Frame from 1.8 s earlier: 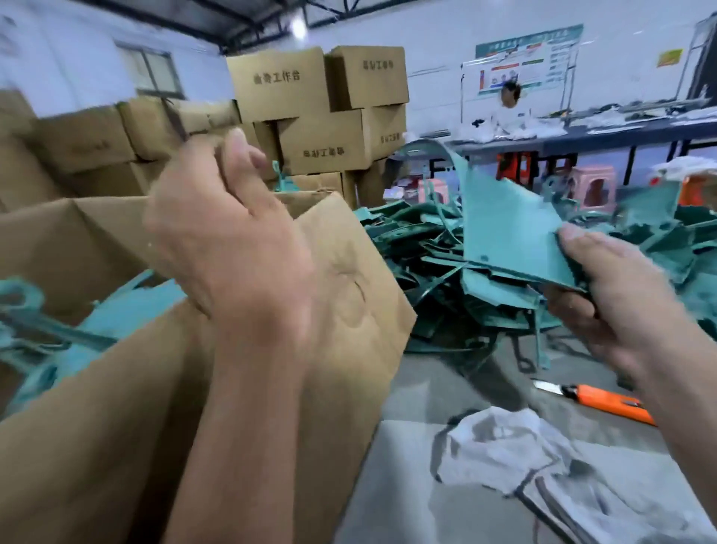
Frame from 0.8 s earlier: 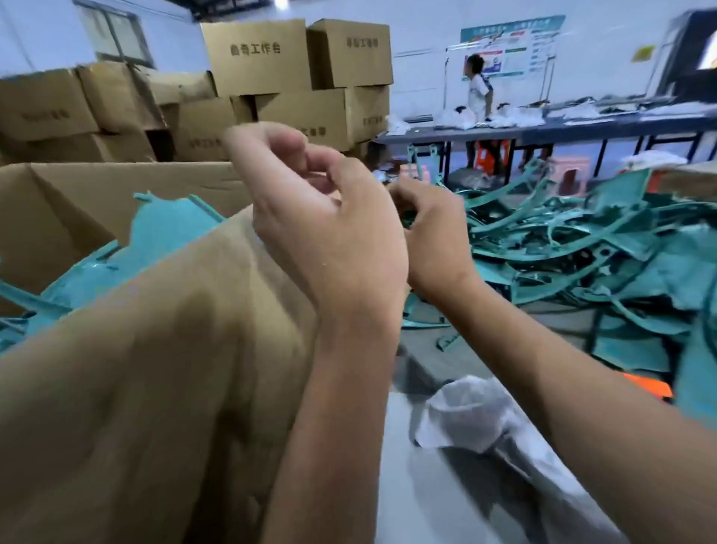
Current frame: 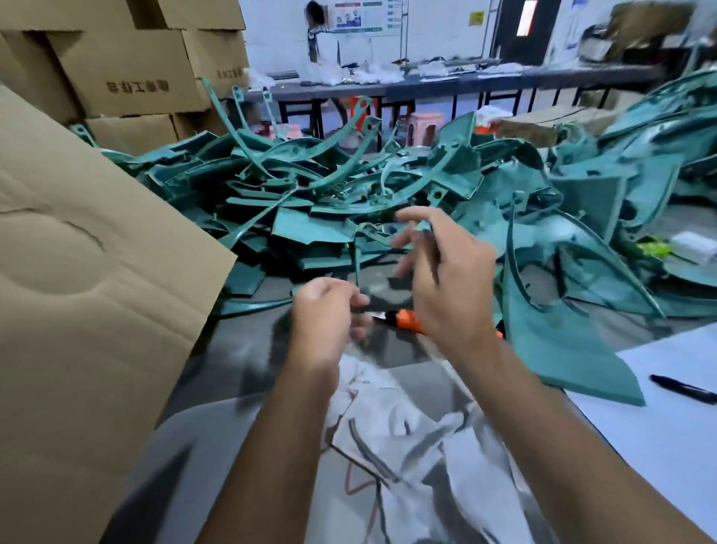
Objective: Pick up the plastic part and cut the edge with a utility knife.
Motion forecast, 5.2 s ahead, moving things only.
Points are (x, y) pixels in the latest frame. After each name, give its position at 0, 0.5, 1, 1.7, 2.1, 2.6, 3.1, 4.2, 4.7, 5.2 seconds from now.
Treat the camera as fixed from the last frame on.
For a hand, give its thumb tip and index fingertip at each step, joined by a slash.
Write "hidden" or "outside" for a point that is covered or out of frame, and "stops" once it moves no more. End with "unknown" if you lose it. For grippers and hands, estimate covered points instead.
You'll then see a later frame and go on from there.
teal plastic part with curved arm: (387, 241) (381, 286) (367, 283) (273, 268) (286, 277) (290, 341) (304, 347) (302, 345) (288, 337) (283, 323)
orange utility knife: (410, 321) (410, 321) (410, 321) (405, 316) (386, 279) (387, 304) (384, 334) (370, 326) (374, 316) (366, 335)
left hand: (349, 286)/(360, 292) (357, 336)/(365, 312) (331, 317)/(309, 292) (292, 300)/(278, 276) (300, 307)/(285, 280) (285, 327)/(279, 315) (277, 346)/(284, 340) (273, 346)/(283, 334) (270, 334)/(275, 336) (250, 346)/(247, 321)
right hand: (426, 230)/(408, 215) (376, 282)/(367, 263) (530, 216)/(509, 243) (403, 316)/(407, 306) (395, 274)/(388, 297) (382, 300)/(394, 330) (374, 326)/(404, 349) (373, 320)/(372, 321) (378, 310)/(377, 310) (362, 324)/(368, 330)

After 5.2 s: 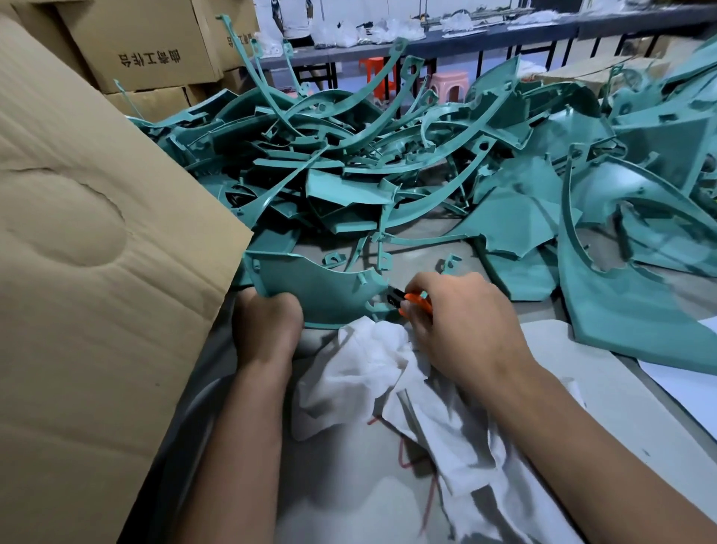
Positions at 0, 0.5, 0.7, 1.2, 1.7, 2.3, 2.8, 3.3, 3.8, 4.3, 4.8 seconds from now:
teal plastic part with curved arm: (319, 290) (316, 290) (315, 289) (317, 290) (317, 290) (323, 296) (333, 307) (329, 296) (327, 295) (315, 300) (311, 304)
orange utility knife: (416, 301) (413, 305) (405, 312) (406, 310) (428, 306) (452, 300) (485, 273) (480, 274) (457, 288) (416, 305) (409, 313)
left hand: (287, 314)/(281, 288) (290, 315)/(283, 291) (290, 314)/(285, 291) (288, 315)/(282, 289) (288, 317)/(280, 289) (284, 299)/(291, 286) (292, 288)/(296, 304) (283, 292)/(287, 295) (282, 295)/(291, 292) (268, 291)/(266, 292) (286, 299)/(281, 288)
right hand: (407, 290)/(413, 296) (410, 294)/(418, 302) (399, 301)/(406, 307) (399, 299)/(404, 302) (424, 296)/(438, 307) (447, 294)/(447, 298) (486, 266)/(485, 265) (480, 268)/(479, 267) (458, 284)/(455, 284) (407, 301)/(404, 301) (397, 306)/(387, 299)

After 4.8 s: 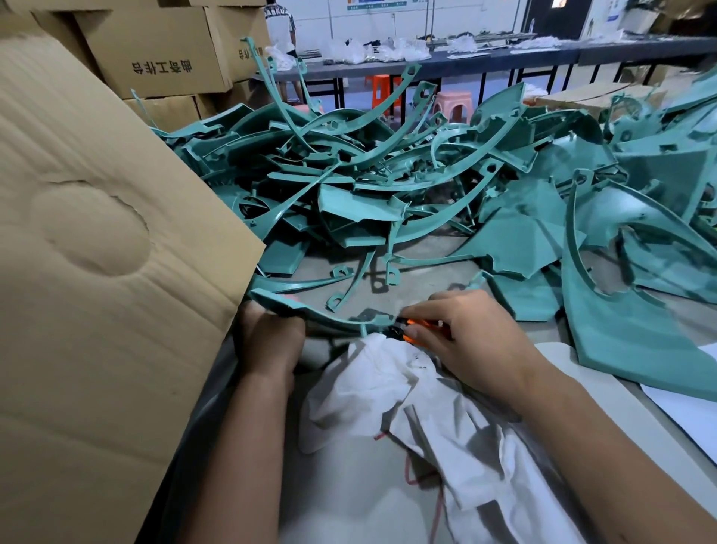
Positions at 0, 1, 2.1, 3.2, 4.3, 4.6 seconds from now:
teal plastic part with curved arm: (319, 316) (342, 284) (360, 284) (348, 292) (345, 277) (335, 276)
orange utility knife: (417, 329) (457, 286) (443, 291) (439, 304) (434, 286) (432, 290)
left hand: (295, 311)/(290, 299) (298, 295)/(299, 275) (334, 298)/(335, 272) (316, 301)/(320, 284) (315, 291)/(314, 273) (307, 291)/(303, 274)
right hand: (405, 322)/(395, 314) (444, 273)/(439, 288) (431, 289)/(450, 301) (427, 310)/(428, 307) (422, 284)/(434, 304) (420, 291)/(437, 308)

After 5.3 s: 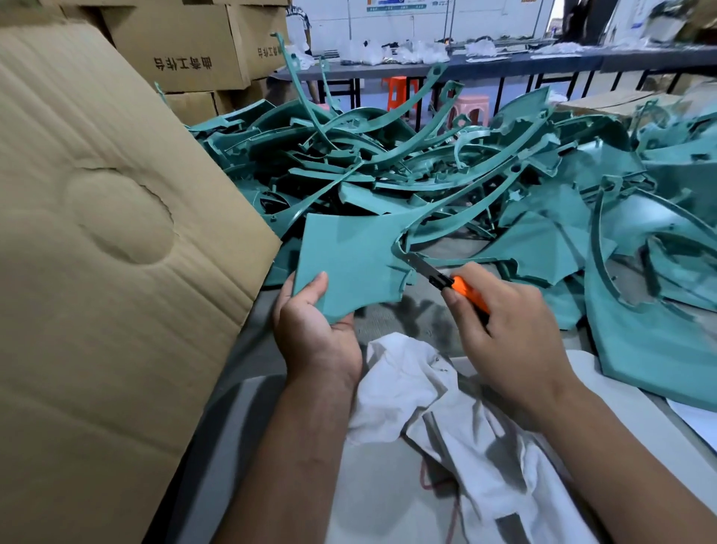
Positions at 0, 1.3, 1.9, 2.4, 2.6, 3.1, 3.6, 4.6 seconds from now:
teal plastic part with curved arm: (353, 260) (350, 269) (397, 275) (436, 274) (436, 276) (440, 276) (398, 233) (410, 253)
orange utility knife: (463, 290) (432, 323) (471, 311) (539, 273) (523, 255) (539, 254) (528, 249) (490, 266)
left hand: (327, 278)/(313, 256) (328, 283)/(324, 271) (353, 279)/(345, 241) (418, 282)/(410, 295) (422, 285)/(407, 299) (412, 283)/(415, 293) (344, 286)/(371, 231) (354, 284)/(385, 242)
right hand: (448, 291)/(457, 307) (417, 324)/(423, 324) (420, 330)/(429, 288) (488, 253)/(508, 222) (506, 245)/(510, 260) (524, 239)/(518, 261) (527, 244)/(513, 250) (484, 259)/(475, 264)

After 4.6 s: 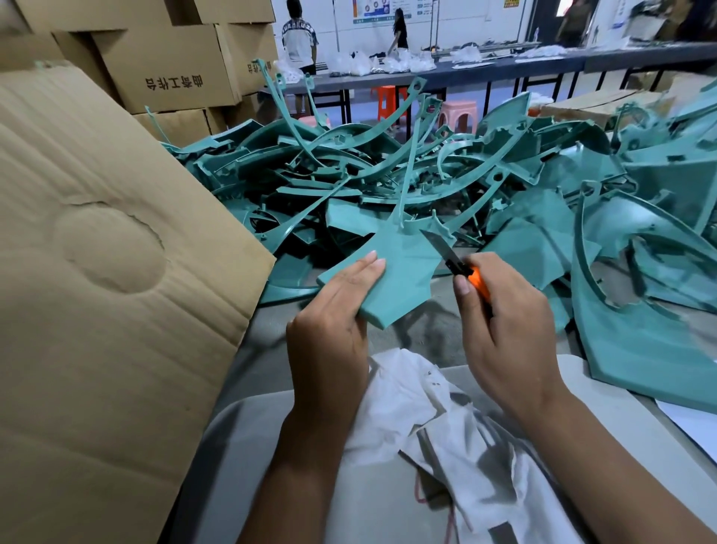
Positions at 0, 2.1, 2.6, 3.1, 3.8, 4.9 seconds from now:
teal plastic part with curved arm: (394, 269) (480, 366) (438, 263) (399, 290) (351, 302) (350, 313)
orange utility knife: (473, 278) hidden (517, 336) (504, 314) (512, 333) (440, 321)
left hand: (342, 302)/(370, 260) (427, 335)/(443, 366) (381, 284)/(389, 278) (358, 303)/(354, 292) (322, 294)/(316, 288) (328, 305)/(327, 290)

